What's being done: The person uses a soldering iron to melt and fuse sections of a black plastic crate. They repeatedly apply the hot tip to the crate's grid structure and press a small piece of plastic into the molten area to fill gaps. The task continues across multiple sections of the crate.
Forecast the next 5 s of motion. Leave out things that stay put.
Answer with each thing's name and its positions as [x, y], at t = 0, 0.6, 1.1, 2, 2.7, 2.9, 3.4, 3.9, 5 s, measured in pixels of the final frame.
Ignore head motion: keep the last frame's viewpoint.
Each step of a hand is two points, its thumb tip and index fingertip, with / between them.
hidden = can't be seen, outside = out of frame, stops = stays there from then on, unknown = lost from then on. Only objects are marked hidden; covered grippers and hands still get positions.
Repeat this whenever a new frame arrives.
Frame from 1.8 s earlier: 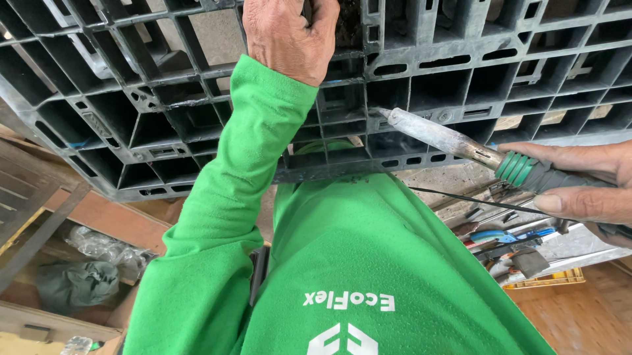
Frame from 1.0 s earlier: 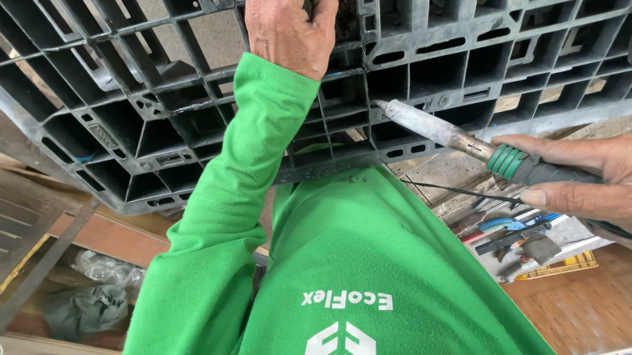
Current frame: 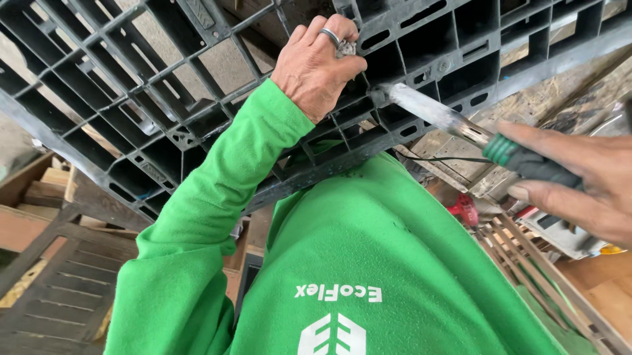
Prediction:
soldering iron with green and black handle: [478, 137] [452, 144] [449, 121] [465, 130] [459, 125] [453, 131] [451, 132] [453, 127] [456, 126]
small crumpled grey rag: [346, 47] [347, 57] [337, 63] [345, 151] [333, 196] [310, 130] [310, 104] [306, 112] [318, 106]
left hand: [342, 70]/[355, 69] [350, 84]/[354, 77] [355, 85]/[352, 75] [351, 156]/[347, 146] [344, 207]/[337, 187] [315, 139]/[307, 121] [314, 106]/[302, 90] [309, 123]/[298, 98] [350, 128]/[320, 95]
right hand: [520, 191]/[508, 129] [490, 216]/[480, 156] [507, 185]/[475, 134] [515, 160]/[482, 148] [508, 149]/[481, 129] [497, 157]/[472, 130] [492, 160]/[471, 125] [492, 156]/[473, 123] [495, 154]/[474, 124]

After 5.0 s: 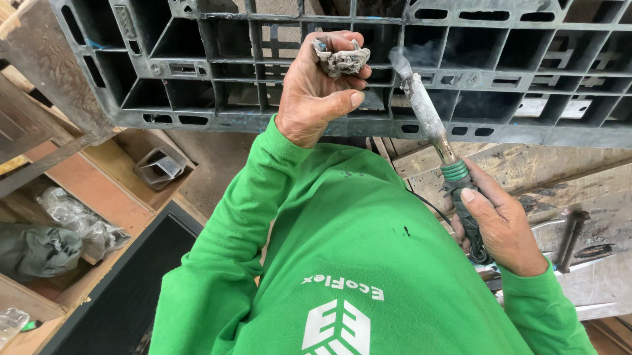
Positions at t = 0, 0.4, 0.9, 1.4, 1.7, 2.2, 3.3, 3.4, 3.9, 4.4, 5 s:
soldering iron with green and black handle: [446, 155] [445, 156] [460, 166] [447, 162] [442, 159] [418, 172] [408, 175] [421, 166] [469, 145] stops
small crumpled grey rag: [341, 59] [339, 59] [329, 61] [337, 65] [342, 61] [376, 59] [402, 47] [402, 45] [407, 48] [407, 56] [406, 56]
left hand: [360, 98]/[348, 49] [364, 98]/[347, 50] [347, 72]/[336, 52] [351, 72]/[342, 56] [353, 68]/[346, 54] [374, 67]/[392, 47] [396, 50]/[417, 41] [396, 48]/[417, 39] [396, 50]/[425, 37] [398, 59]/[430, 44] [397, 59]/[426, 45]
right hand: [468, 195]/[461, 162] [467, 195]/[460, 162] [484, 207]/[475, 173] [470, 205]/[461, 172] [461, 204]/[457, 168] [419, 213]/[427, 182] [378, 217]/[414, 194] [397, 214]/[422, 183] [469, 207]/[476, 168] [467, 208]/[476, 170] [466, 206]/[482, 169]

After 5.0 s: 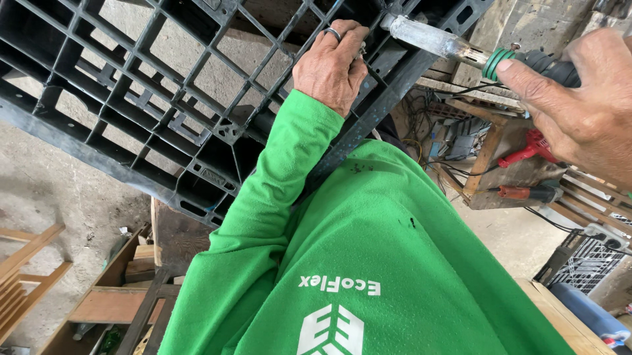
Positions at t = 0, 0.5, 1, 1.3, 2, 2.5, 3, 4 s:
soldering iron with green and black handle: [477, 58] [478, 58] [459, 123] [430, 130] [433, 116] [454, 101] [472, 115] [455, 83]
small crumpled grey rag: [360, 49] [360, 50] [344, 62] [340, 66] [344, 68] [345, 68] [339, 60] [349, 48]
left hand: [358, 58]/[365, 28] [357, 57]/[365, 29] [345, 68]/[347, 39] [343, 73]/[346, 44] [344, 75]/[348, 49] [342, 73]/[346, 45] [334, 75]/[341, 38] [342, 64]/[345, 29]
right hand: [534, 97]/[503, 64] [539, 100]/[508, 65] [492, 184]/[489, 128] [456, 185]/[451, 140] [455, 173]/[450, 127] [495, 161]/[465, 122] [499, 185]/[501, 123] [525, 157]/[469, 108]

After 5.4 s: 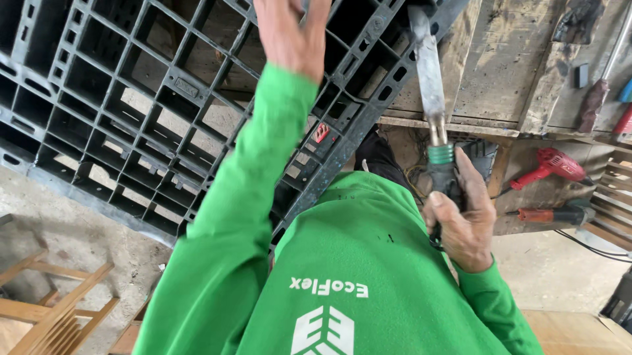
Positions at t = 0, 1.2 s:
soldering iron with green and black handle: [437, 133] [254, 168]
left hand: [311, 1]/[308, 10] [239, 220]/[225, 212]
right hand: [434, 194]/[459, 147] outside

